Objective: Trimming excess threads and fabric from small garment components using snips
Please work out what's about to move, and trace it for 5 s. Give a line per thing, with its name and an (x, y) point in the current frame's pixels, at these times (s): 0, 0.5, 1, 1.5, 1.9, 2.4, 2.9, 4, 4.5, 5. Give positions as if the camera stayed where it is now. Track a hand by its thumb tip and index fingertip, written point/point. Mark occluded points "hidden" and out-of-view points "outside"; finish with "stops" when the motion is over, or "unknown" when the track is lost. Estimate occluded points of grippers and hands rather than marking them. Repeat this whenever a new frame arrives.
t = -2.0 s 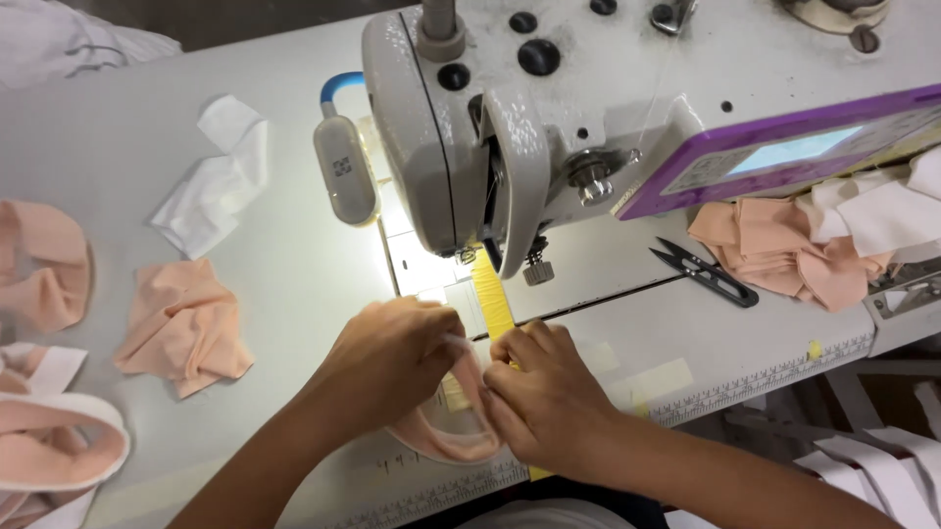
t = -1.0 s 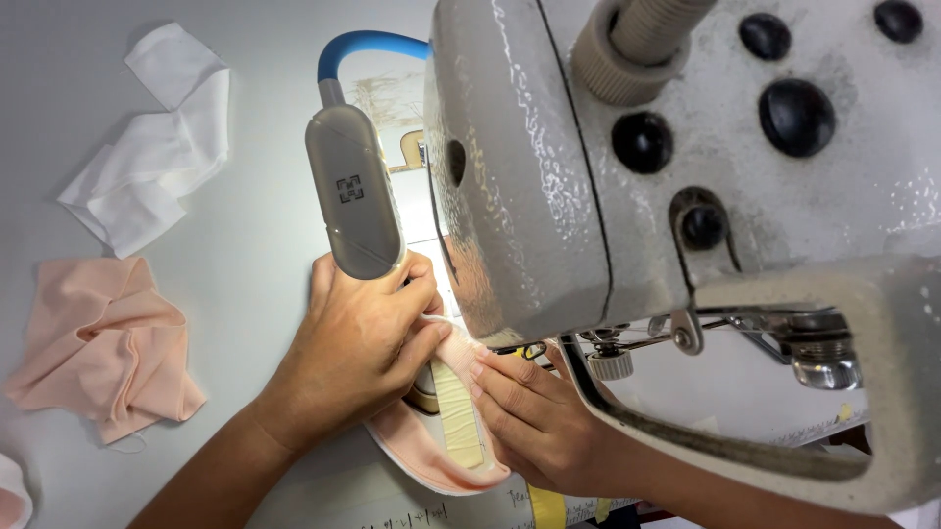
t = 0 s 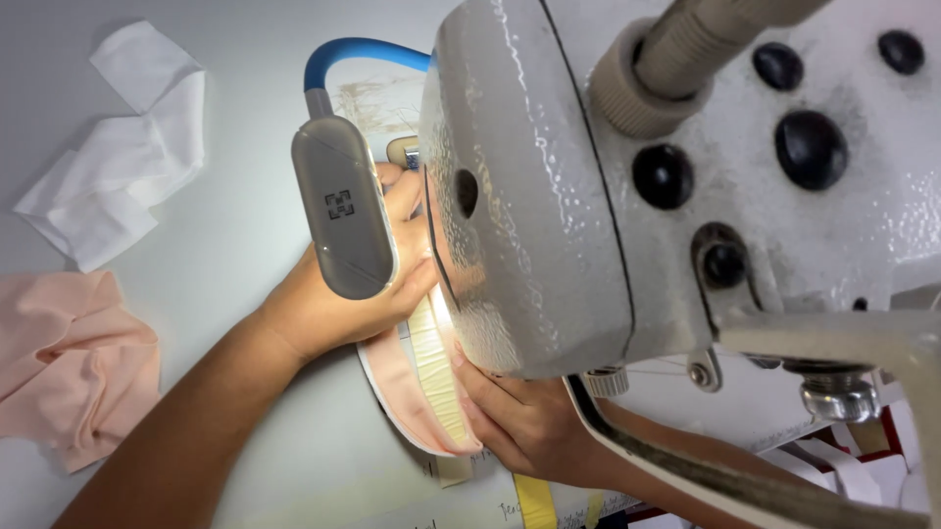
peach fabric loop with white trim: (419, 367) (417, 364) (418, 361) (430, 365) (443, 349) (437, 368) (437, 366) (434, 374) (442, 374) (433, 367)
left hand: (431, 250)/(413, 267) (431, 241)/(414, 247) (438, 233)/(422, 233) (425, 257)/(378, 294) (437, 351)/(456, 329) (439, 376)/(468, 351) (448, 366)/(466, 348) (425, 353)/(450, 363) (439, 353)/(434, 370) (421, 354)/(419, 375)
right hand: (469, 403)/(456, 353) (470, 394)/(454, 353) (472, 396)/(455, 351) (472, 401)/(458, 356) (504, 375)/(488, 330) (489, 356)/(474, 314) (493, 393)/(475, 347) (490, 407)/(467, 366) (491, 416)/(466, 379) (488, 420)/(463, 377)

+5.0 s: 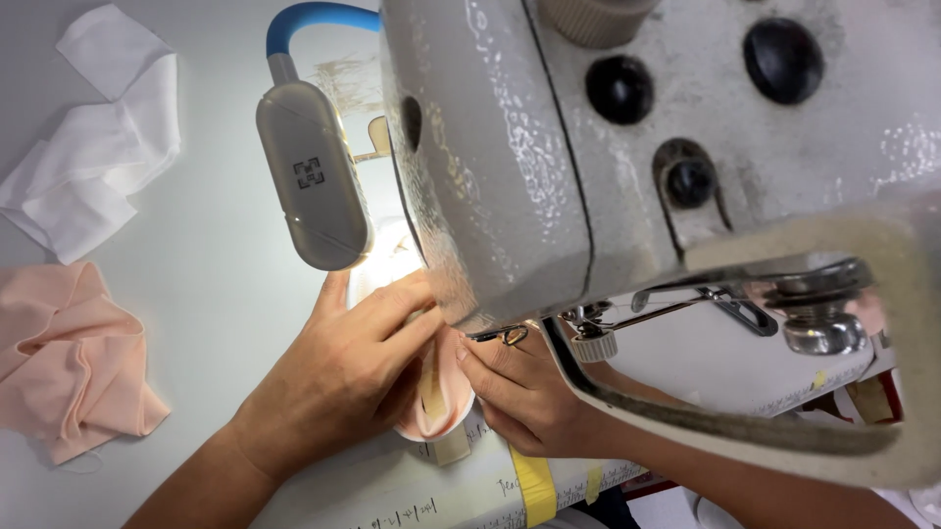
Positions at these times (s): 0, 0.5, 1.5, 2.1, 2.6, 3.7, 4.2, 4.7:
peach fabric loop with white trim: (426, 345) (418, 341) (420, 360) (435, 348) (400, 325) outside outside outside
left hand: (413, 332)/(412, 353) (407, 331)/(431, 294) (392, 317)/(394, 352) (391, 314)/(395, 353) (347, 268)/(340, 277) outside (430, 506)/(439, 520) outside
right hand: (484, 396)/(458, 354) (483, 389)/(459, 353) (491, 433)/(469, 408) (501, 352)/(495, 346) (499, 385)/(476, 353) (476, 511)/(463, 502) (489, 523)/outside outside

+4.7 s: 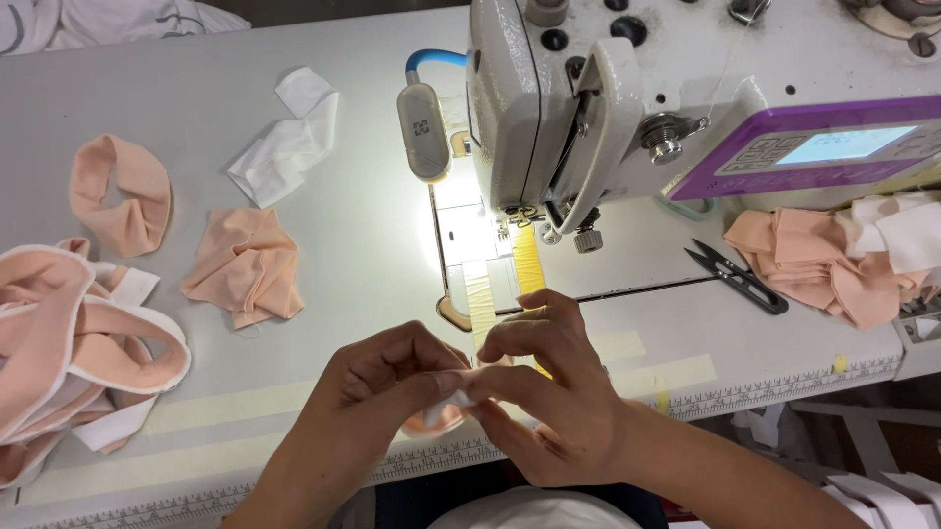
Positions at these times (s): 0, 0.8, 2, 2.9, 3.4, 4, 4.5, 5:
peach fabric loop with white trim: (445, 404) (469, 417) (427, 325) (427, 327) (426, 333) (420, 339) (488, 365) (521, 427)
left hand: (452, 374)/(458, 383) (439, 443)/(469, 420) (432, 290)/(443, 276) (444, 294)/(439, 275) (435, 299)/(440, 278) (428, 298)/(435, 278) (459, 367)/(477, 344) (508, 420)/(523, 393)
right hand: (480, 394)/(459, 380) (522, 415)/(507, 451) (459, 297)/(446, 294) (459, 308)/(457, 307) (460, 313)/(455, 312) (459, 306)/(451, 303) (488, 376)/(491, 345) (565, 442)/(553, 426)

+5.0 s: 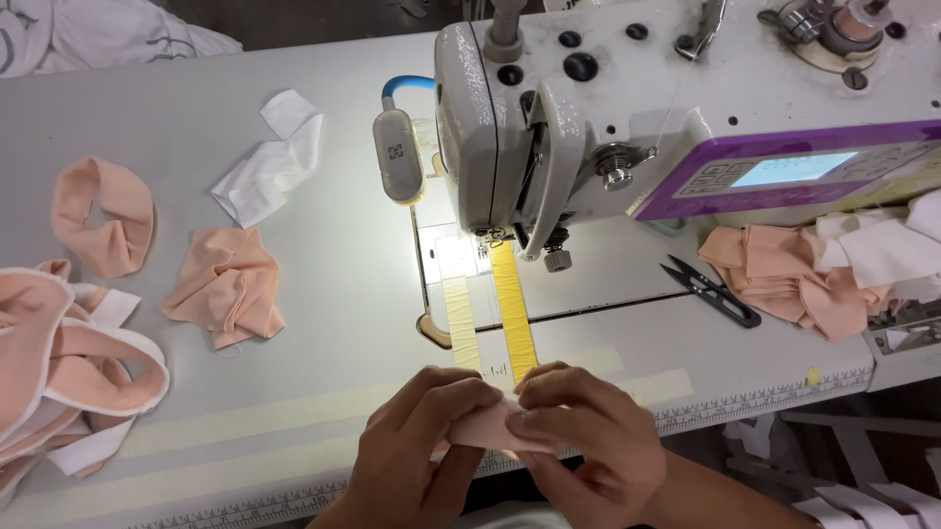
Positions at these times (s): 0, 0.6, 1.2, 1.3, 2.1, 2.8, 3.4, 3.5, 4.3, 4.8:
peach fabric loop with white trim: (490, 426) (501, 428) (502, 439) (503, 438) (476, 419) (462, 413) (453, 366) (452, 365) (453, 346) (457, 350)
left hand: (479, 420)/(492, 394) (485, 424)/(492, 418) (481, 414)/(488, 405) (475, 419)/(486, 411) (478, 407)/(479, 435) (456, 366)/(457, 387) (459, 331)/(451, 341) (456, 331)/(451, 342) (429, 299)/(430, 301) (439, 320)/(440, 304)
right hand: (530, 439)/(518, 424) (514, 403)/(506, 405) (512, 417)/(503, 414) (513, 415)/(503, 421) (505, 412)/(497, 409) (496, 385)/(494, 359) (489, 327)/(488, 334) (480, 325)/(477, 328) (472, 307)/(468, 319) (469, 316)/(470, 326)

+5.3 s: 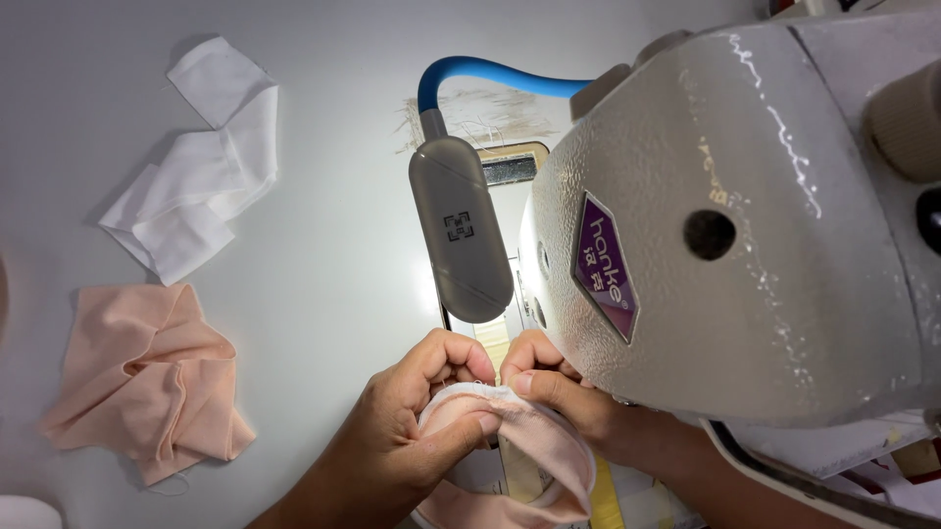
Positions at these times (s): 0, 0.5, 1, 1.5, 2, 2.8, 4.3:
peach fabric loop with white trim: (507, 453) (504, 455) (502, 440) (487, 447) (492, 444) (492, 446) outside
left hand: (489, 418)/(488, 390) (469, 394)/(478, 384) (464, 406)/(479, 380) (488, 414)/(472, 394) (490, 403)/(481, 394) (472, 384)/(476, 400) outside
right hand: (515, 384)/(518, 398) (515, 386)/(511, 401) (512, 392)/(500, 374) (509, 386)/(494, 404) (509, 374)/(510, 405) (514, 393)/(504, 399) outside

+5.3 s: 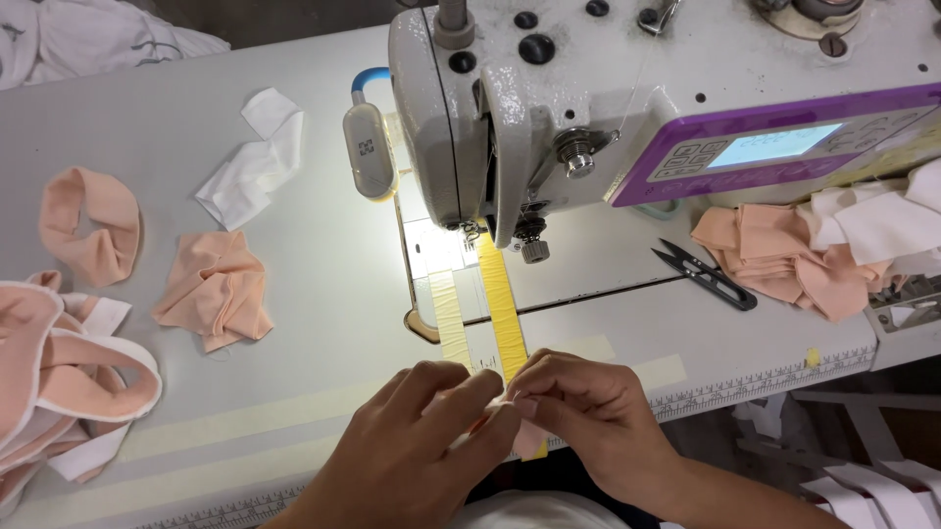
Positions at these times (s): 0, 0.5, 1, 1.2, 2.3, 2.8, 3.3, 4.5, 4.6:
peach fabric loop with white trim: (522, 429) (510, 437) (480, 367) (474, 364) (439, 297) (437, 287) (444, 302) (353, 342) (356, 343)
left hand: (488, 407)/(505, 409) (488, 416)/(486, 416) (456, 312)/(468, 314) (466, 296)/(473, 296) (433, 205)/(427, 224) (436, 204)/(430, 206) (439, 199)/(446, 186) (306, 305)/(317, 316) (303, 312)/(310, 321)
right hand: (516, 403)/(510, 411) (519, 405)/(507, 412) (484, 340)/(509, 353) (484, 327)/(475, 319) (469, 301)/(458, 259) (472, 302)/(463, 262) (483, 325)/(479, 281) (380, 344)/(398, 347) (392, 331)/(406, 347)

